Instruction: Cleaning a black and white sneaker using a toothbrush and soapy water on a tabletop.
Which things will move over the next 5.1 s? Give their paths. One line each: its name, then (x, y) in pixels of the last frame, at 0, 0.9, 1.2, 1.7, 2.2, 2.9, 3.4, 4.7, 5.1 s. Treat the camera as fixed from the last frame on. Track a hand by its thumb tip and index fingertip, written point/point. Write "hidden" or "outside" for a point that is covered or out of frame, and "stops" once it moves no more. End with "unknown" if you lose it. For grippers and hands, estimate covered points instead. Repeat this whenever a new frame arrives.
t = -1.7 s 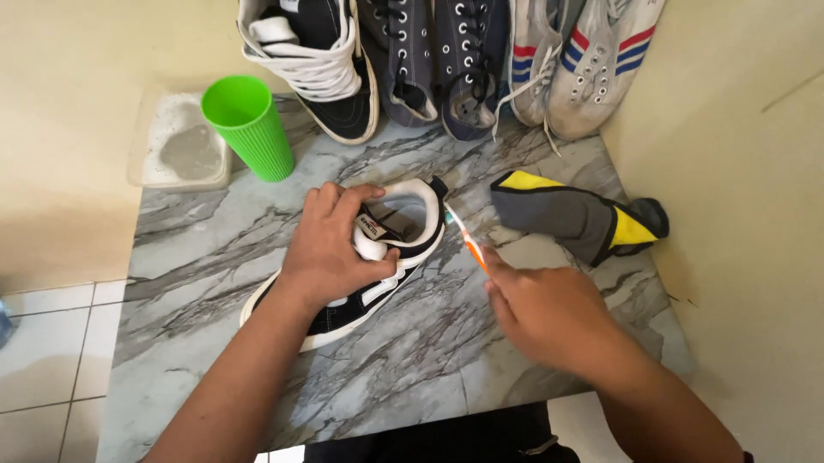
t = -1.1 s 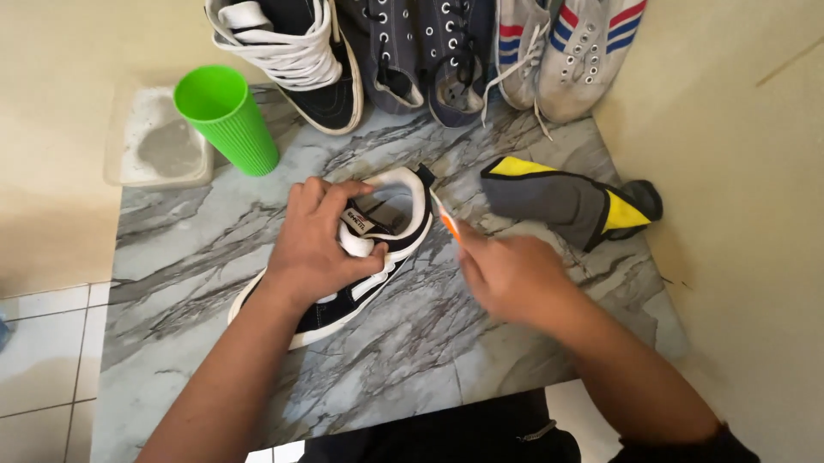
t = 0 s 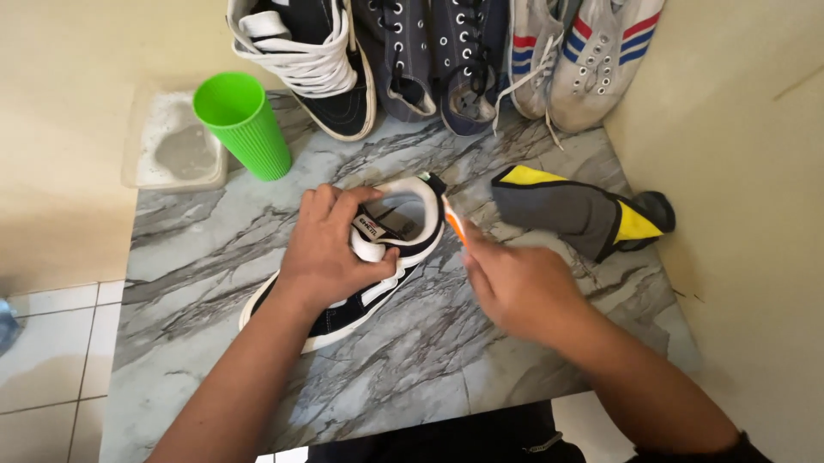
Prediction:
orange and white toothbrush: (453, 220) (451, 226) (475, 242) (475, 248) (472, 250) (452, 214) (490, 233) (452, 209) (478, 230)
right hand: (472, 268)/(465, 228) (469, 265)/(463, 234) (497, 288)/(486, 248) (496, 294)/(490, 265) (496, 300)/(486, 260) (467, 261)/(462, 223) (523, 290)/(509, 241) (478, 257)/(462, 217) (519, 289)/(498, 242)

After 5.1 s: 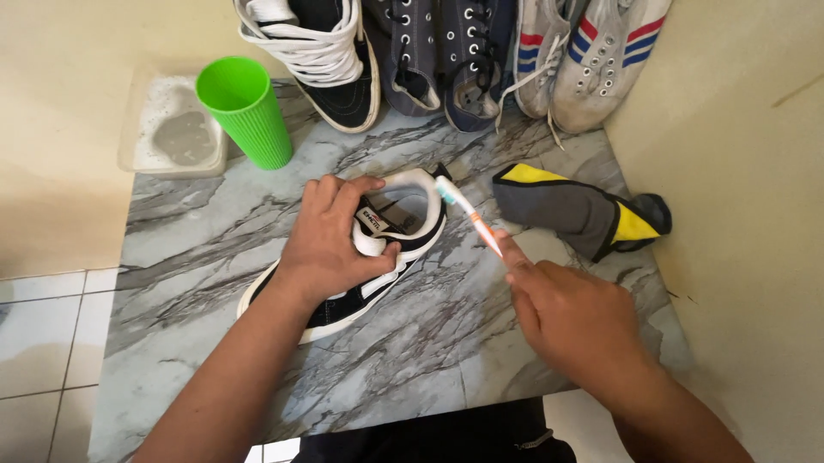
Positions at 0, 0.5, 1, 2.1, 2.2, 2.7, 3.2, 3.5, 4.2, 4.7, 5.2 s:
orange and white toothbrush: (480, 225) (462, 207) (496, 204) (471, 140) (460, 161) (469, 148) (485, 143) (491, 153) (470, 177) (464, 193) (476, 172)
right hand: (520, 284)/(500, 237) (517, 256)/(486, 206) (557, 248)/(522, 204) (496, 132)/(517, 142) (487, 154)/(506, 157) (500, 139)/(520, 147) (517, 135)/(533, 141) (524, 150)/(537, 152) (499, 168)/(510, 178) (486, 186)/(501, 183) (501, 166)/(514, 173)

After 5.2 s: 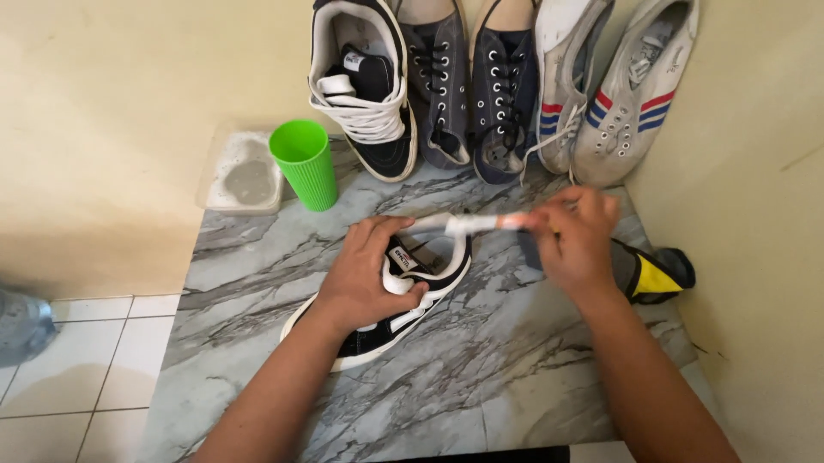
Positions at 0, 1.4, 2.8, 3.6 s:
orange and white toothbrush: (502, 221) (512, 219) (493, 238) (507, 234)
right hand: (525, 217)/(538, 224) (536, 213)/(540, 223) (511, 228)/(527, 234) (530, 227)/(534, 216)

